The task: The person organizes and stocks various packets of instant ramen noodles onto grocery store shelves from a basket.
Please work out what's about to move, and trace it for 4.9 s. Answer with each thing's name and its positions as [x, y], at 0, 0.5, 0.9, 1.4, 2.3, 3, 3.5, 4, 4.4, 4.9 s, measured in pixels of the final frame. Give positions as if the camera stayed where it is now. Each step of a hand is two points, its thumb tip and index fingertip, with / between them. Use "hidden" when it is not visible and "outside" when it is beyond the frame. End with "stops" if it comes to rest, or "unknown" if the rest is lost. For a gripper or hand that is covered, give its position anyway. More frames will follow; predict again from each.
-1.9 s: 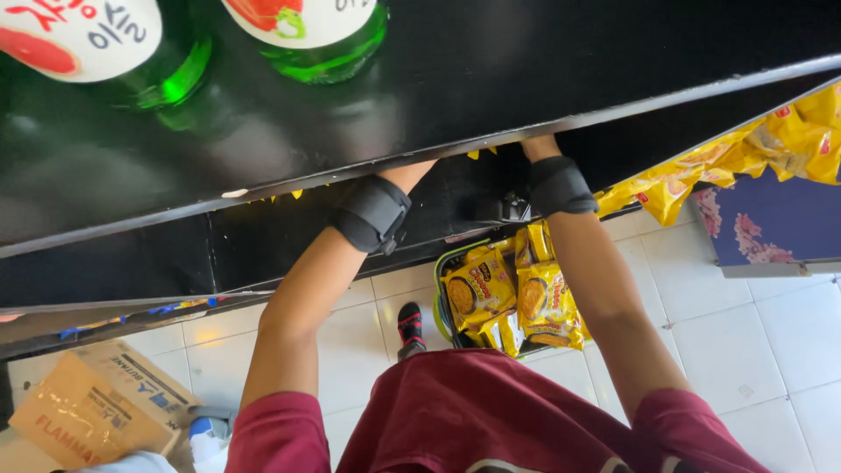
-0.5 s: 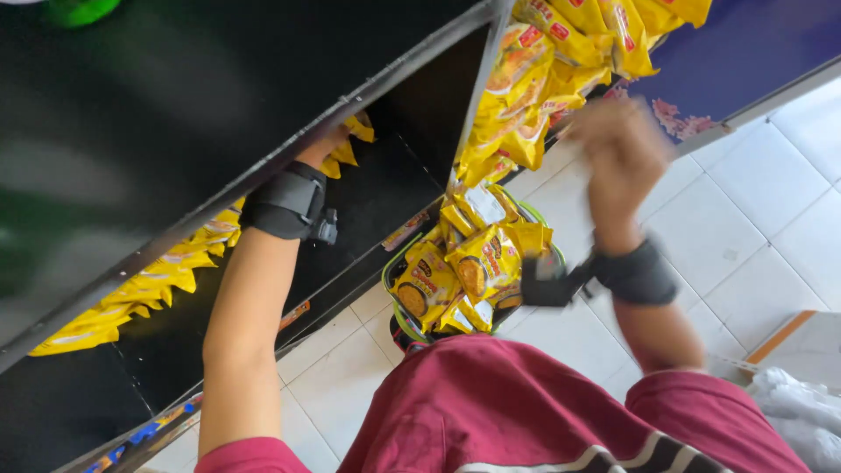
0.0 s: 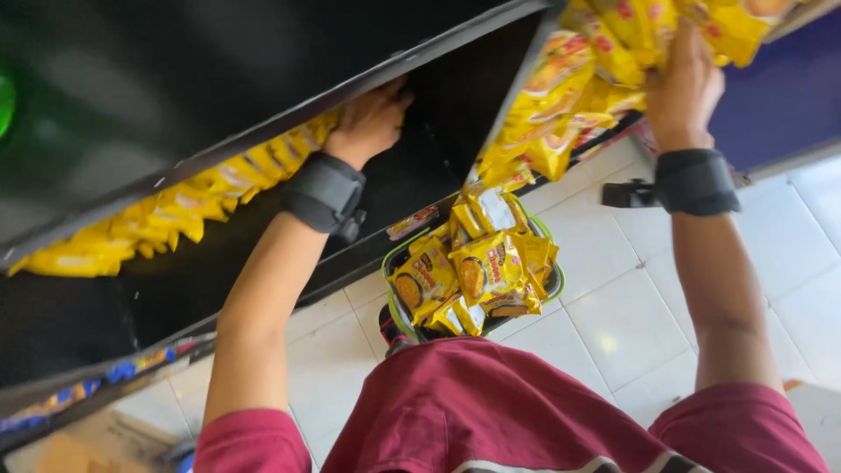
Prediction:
yellow cheese ramen packet: [725, 24] [810, 99] [776, 148] [477, 63] hidden hidden hidden hidden hidden hidden
left hand: [392, 121]/[408, 95] [424, 129]/[443, 100] [400, 165]/[411, 141] [385, 185]/[398, 165] [342, 185]/[327, 151] [249, 164]/[213, 148] [289, 161]/[254, 131] [228, 152]/[181, 137] [251, 163]/[215, 146] [302, 192]/[249, 148]
right hand: [661, 71]/[685, 14] [775, 132]/[825, 134] [724, 198]/[814, 211] [463, 74]/[474, 37] [401, 55]/[399, 29] [326, 137]/[316, 116] [324, 145]/[321, 113] [349, 108]/[365, 80] [385, 86]/[391, 53] [403, 97]/[410, 78]

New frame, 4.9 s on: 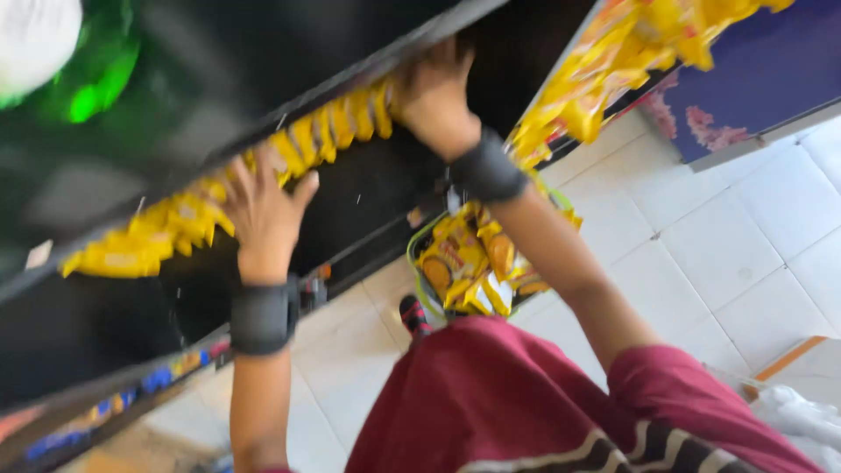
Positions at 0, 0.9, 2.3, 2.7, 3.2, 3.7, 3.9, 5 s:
yellow cheese ramen packet: hidden hidden [290, 331] [268, 314] [243, 341] [168, 378] [129, 299] hidden
yellow cheese ramen packet: hidden hidden hidden [416, 325] [267, 330] [213, 334] [168, 270] hidden
left hand: [315, 183]/[260, 142] [595, 212]/[603, 176] [280, 350]/[261, 338] [241, 329]/[234, 316] [256, 336]/[239, 311] [131, 394]/[121, 347] [97, 429]/[33, 403] [160, 273]/[110, 256]

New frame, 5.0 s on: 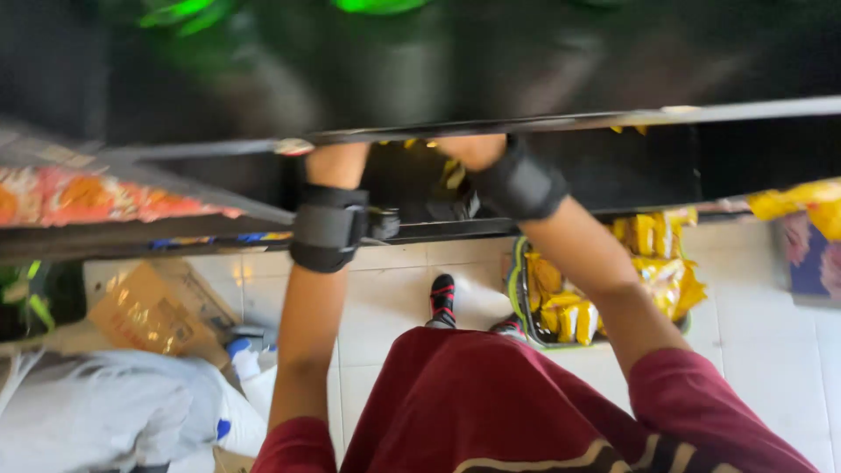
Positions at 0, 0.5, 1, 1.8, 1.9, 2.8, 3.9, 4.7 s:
stack of yellow cheese ramen packets: hidden hidden [801, 131] [792, 146] [793, 146] outside [522, 204] [518, 218]
left hand: [368, 110]/[346, 72] [630, 243]/[661, 188] [703, 284]/[736, 233] [694, 288]/[737, 229] [693, 289]/[735, 232] [620, 289]/[631, 258] [471, 217]/[458, 193] [491, 244]/[466, 207]
right hand: [427, 111]/[423, 88] outside outside [822, 113]/[819, 83] outside/[823, 86] outside [555, 214]/[577, 166] [537, 248]/[561, 199]

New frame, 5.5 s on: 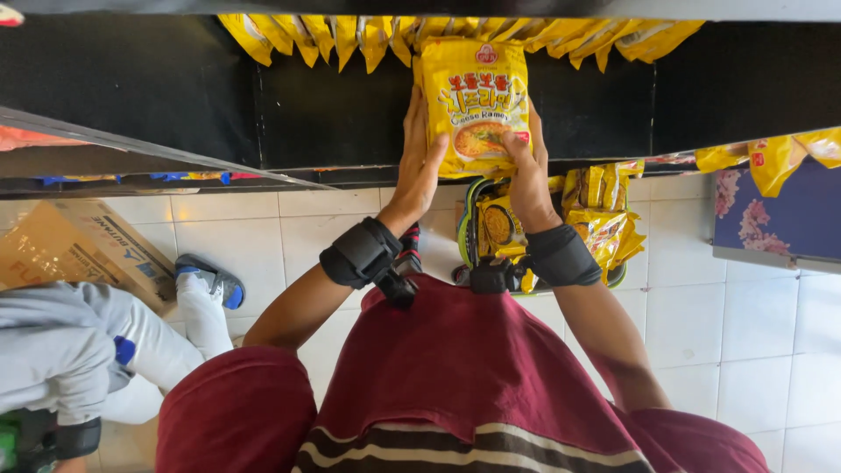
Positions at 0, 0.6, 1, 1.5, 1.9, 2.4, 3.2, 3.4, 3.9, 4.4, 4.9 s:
stack of yellow cheese ramen packets: [474, 108] outside hidden hidden hidden hidden hidden hidden hidden hidden hidden
yellow cheese ramen packet: hidden hidden hidden hidden hidden hidden hidden hidden hidden outside [700, 273]
left hand: [446, 137]/[426, 93] outside outside outside outside outside outside outside [565, 71]/[567, 29] [621, 196]/[635, 183] [678, 273]/[723, 206]
right hand: [512, 134]/[519, 95] outside outside outside outside outside outside outside outside outside [740, 291]/[767, 272]

